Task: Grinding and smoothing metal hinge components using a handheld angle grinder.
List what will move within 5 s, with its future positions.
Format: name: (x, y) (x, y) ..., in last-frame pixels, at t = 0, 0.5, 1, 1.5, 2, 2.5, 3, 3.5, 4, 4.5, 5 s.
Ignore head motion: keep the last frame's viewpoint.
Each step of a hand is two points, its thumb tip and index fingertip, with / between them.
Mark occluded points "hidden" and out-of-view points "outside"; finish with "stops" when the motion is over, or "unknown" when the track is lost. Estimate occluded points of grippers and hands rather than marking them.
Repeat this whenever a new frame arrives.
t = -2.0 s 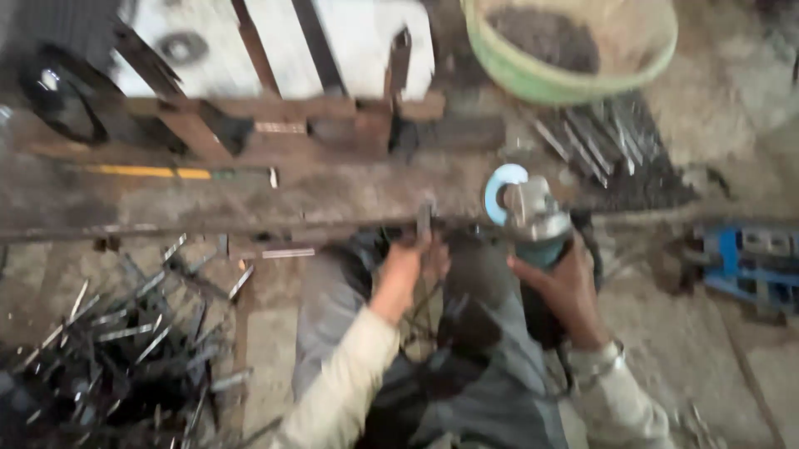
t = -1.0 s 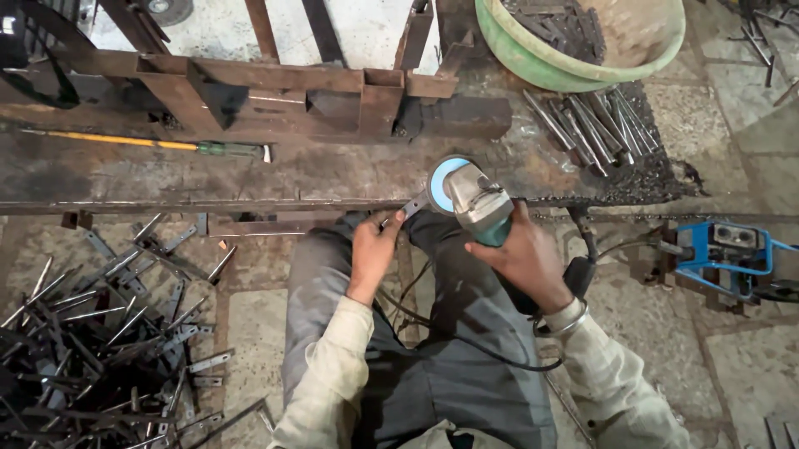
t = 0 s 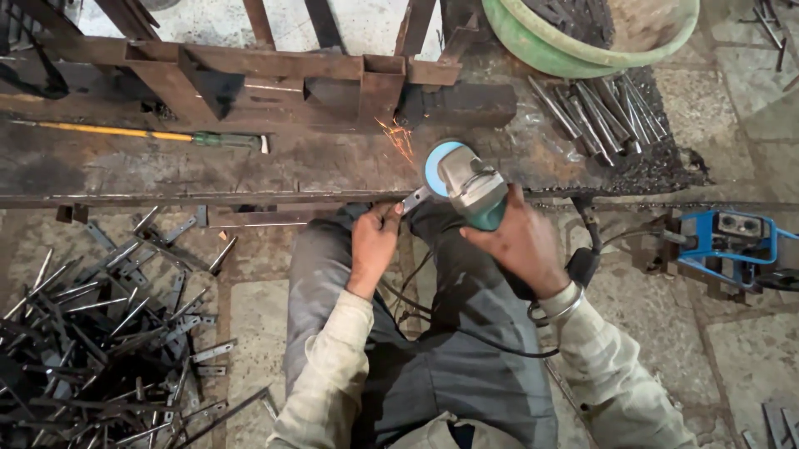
teal angle grinder with blue disc: (478, 200) (481, 199) (510, 188) (514, 203) (479, 209) (470, 208) (513, 201) (495, 222) (514, 224) (509, 222) (485, 222)
flat metal hinge plate with holes: (411, 202) (412, 202) (416, 197) (417, 191) (411, 199) (406, 206) (416, 196) (415, 200) (413, 211) (392, 207) (393, 200)
left hand: (399, 206)/(397, 207) (399, 205)/(399, 209) (403, 208)/(399, 204) (402, 202)/(397, 203) (400, 203)/(401, 211) (400, 204)/(401, 211) (397, 208)/(397, 212) (399, 211)/(404, 219) (392, 212)/(399, 222) (381, 204)/(407, 241) (386, 211)/(397, 218)
right hand: (459, 234)/(501, 190) (468, 231)/(519, 187) (490, 218)/(536, 188) (493, 236)/(533, 194) (466, 243)/(508, 199) (459, 244)/(505, 191) (492, 231)/(529, 189) (481, 256)/(508, 212) (496, 261)/(529, 217) (490, 260)/(525, 217) (474, 258)/(510, 207)

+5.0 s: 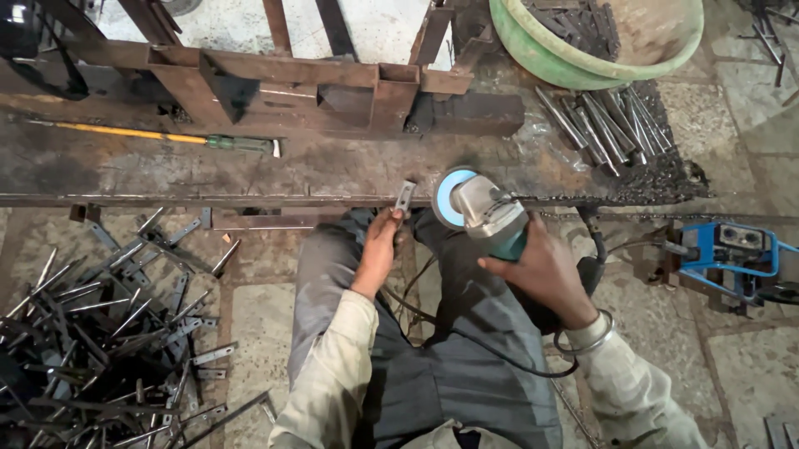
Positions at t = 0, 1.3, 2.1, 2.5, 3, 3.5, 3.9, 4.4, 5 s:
teal angle grinder with blue disc: (497, 227) (478, 221) (505, 227) (492, 239) (490, 228) (508, 213) (491, 229) (492, 222) (508, 209)
flat metal hinge plate with holes: (403, 202) (396, 213) (407, 210) (407, 214) (404, 219) (412, 209) (406, 217) (407, 216) (402, 210)
left hand: (396, 212)/(406, 220) (398, 216)/(402, 209) (395, 227)/(390, 216) (400, 232)/(391, 230) (400, 233)/(391, 229) (398, 229)/(390, 231) (400, 237)/(391, 229) (400, 228)/(391, 231) (398, 219)/(392, 221)
right hand: (484, 261)/(521, 213) (474, 259)/(490, 205) (498, 269)/(515, 218) (484, 279)/(516, 231) (486, 268)/(491, 211) (500, 249)/(515, 210) (484, 272)/(487, 220) (489, 263)/(498, 202) (503, 246)/(509, 200)

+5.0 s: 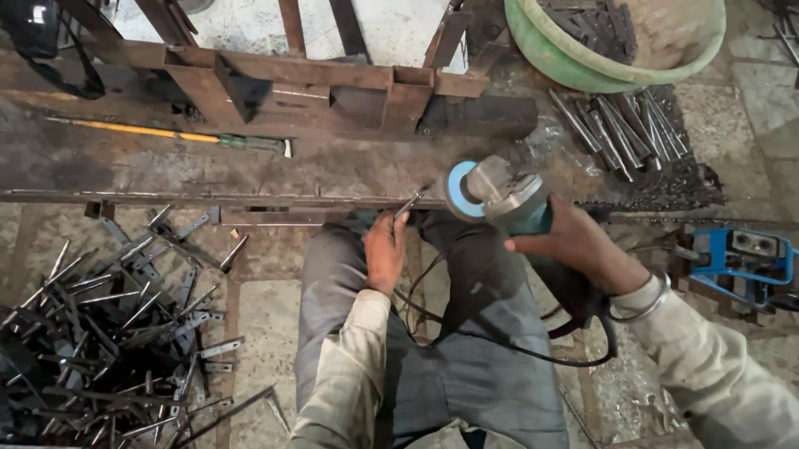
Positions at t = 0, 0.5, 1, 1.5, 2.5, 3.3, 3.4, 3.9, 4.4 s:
teal angle grinder with blue disc: (517, 206) (493, 208) (519, 203) (484, 223) (483, 234) (488, 231) (504, 229) (541, 230) (538, 233)
flat metal hinge plate with holes: (408, 205) (405, 215) (405, 205) (406, 217) (407, 215) (409, 212) (407, 204) (410, 199) (389, 186)
left hand: (404, 214)/(398, 216) (405, 217)/(400, 218) (398, 216)/(405, 231) (395, 214)/(399, 238) (394, 212)/(401, 233) (397, 213)/(403, 231) (397, 215)/(408, 228) (416, 207)/(416, 213) (386, 183)/(389, 193)
right hand: (511, 244)/(518, 197) (496, 251)/(488, 197) (511, 246)/(531, 187) (478, 262)/(487, 207) (482, 280)/(491, 223) (481, 275)/(491, 220) (491, 272)/(508, 219) (521, 269)/(530, 225) (520, 268)/(531, 234)

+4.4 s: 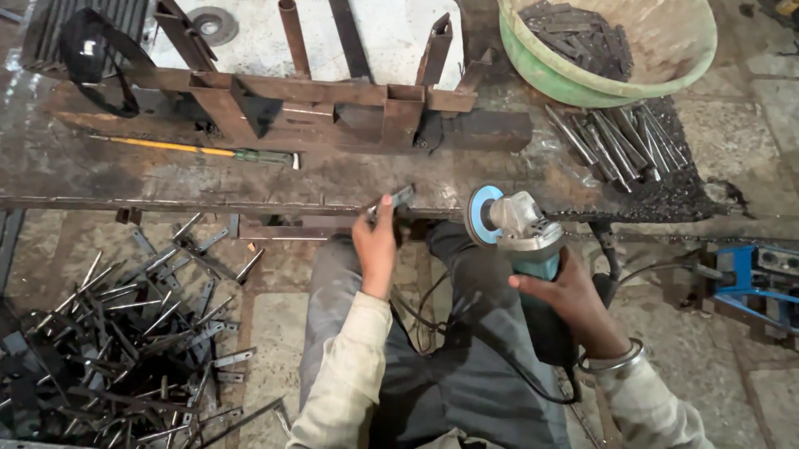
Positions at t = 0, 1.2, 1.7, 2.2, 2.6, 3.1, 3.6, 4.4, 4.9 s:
teal angle grinder with blue disc: (532, 247) (499, 253) (490, 254) (516, 257) (508, 256) (496, 255) (495, 253) (506, 242) (493, 240)
flat metal hinge plate with holes: (391, 202) (411, 224) (415, 225) (407, 227) (424, 233) stops
left hand: (388, 200)/(392, 209) (395, 232)/(405, 243) (398, 233)/(405, 244) (399, 242)/(406, 228) (417, 238)/(413, 236) (414, 237)/(416, 239) (414, 237)/(416, 238) (419, 237)/(422, 238) (422, 238)/(423, 233)
right hand: (514, 280)/(525, 248) (486, 286)/(512, 244) (477, 288)/(508, 236) (501, 291)/(530, 245) (495, 293)/(522, 247) (482, 292)/(512, 245) (484, 290)/(509, 242) (502, 283)/(505, 245) (493, 282)/(502, 222)

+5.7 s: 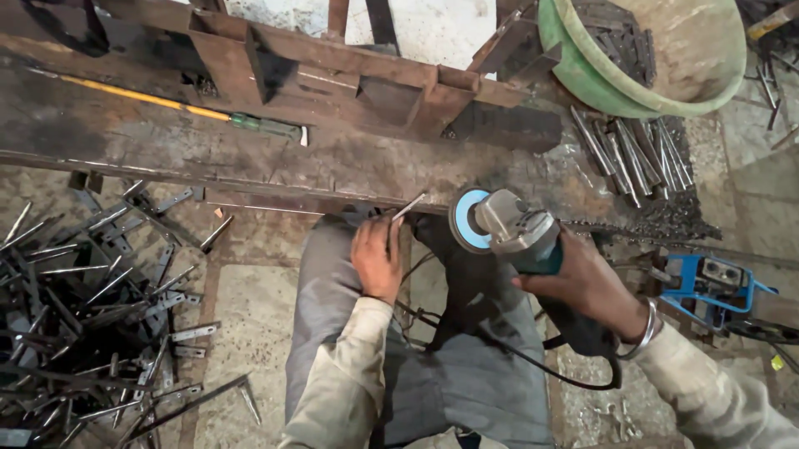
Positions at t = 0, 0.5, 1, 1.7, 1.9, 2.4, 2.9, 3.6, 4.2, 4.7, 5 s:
teal angle grinder with blue disc: (527, 239) (499, 239) (499, 232) (512, 217) (527, 226) (502, 241) (488, 238) (484, 250) (517, 246) (534, 257) (547, 263)
flat metal hinge plate with holes: (408, 207) (409, 212) (407, 213) (410, 207) (406, 202) (409, 214) (406, 223) (406, 215) (439, 222) (470, 225) (449, 216)
left hand: (397, 223)/(392, 218) (403, 225)/(394, 227) (400, 226)/(395, 217) (403, 221)/(394, 225) (399, 216)/(400, 224) (398, 218)/(404, 223) (400, 218)/(410, 221) (395, 221)/(402, 213) (434, 241)/(434, 240) (467, 244)/(460, 238) (441, 229)/(433, 219)
right hand: (517, 285)/(524, 236) (490, 284)/(510, 227) (492, 273)/(493, 220) (500, 261)/(521, 212) (513, 267)/(521, 226) (493, 282)/(509, 225) (482, 283)/(493, 223) (480, 297)/(494, 235) (531, 266)/(492, 250) (527, 283)/(519, 252) (531, 299)/(545, 247)

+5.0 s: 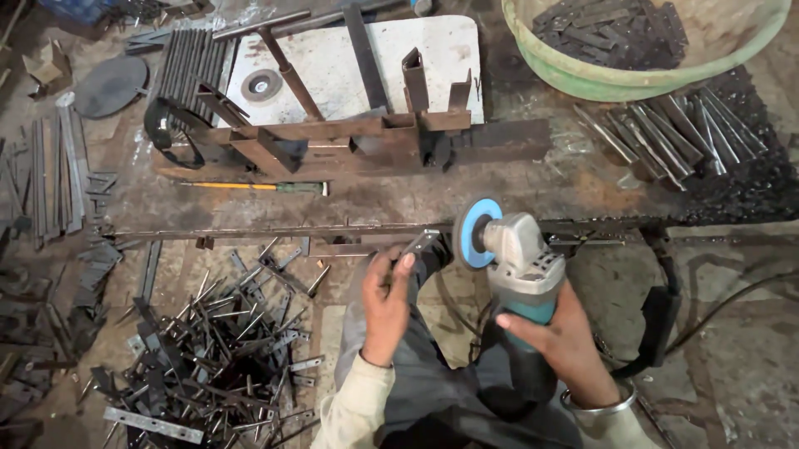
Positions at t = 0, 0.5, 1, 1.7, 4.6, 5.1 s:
teal angle grinder with blue disc: (524, 281) (508, 270) (540, 267) (532, 269) hidden hidden
flat metal hinge plate with holes: (417, 247) (410, 237) (350, 224) hidden (421, 37) (421, 37)
left hand: (407, 259)/(406, 252) (402, 255)/(407, 253) (351, 248)/(358, 243) (329, 40)/(315, 42) (538, 73)/(542, 62) (579, 111)/(587, 58)
right hand: (505, 319)/(525, 264) (489, 304)/(508, 255) (566, 288)/(513, 267) (558, 288)/(508, 267) unknown

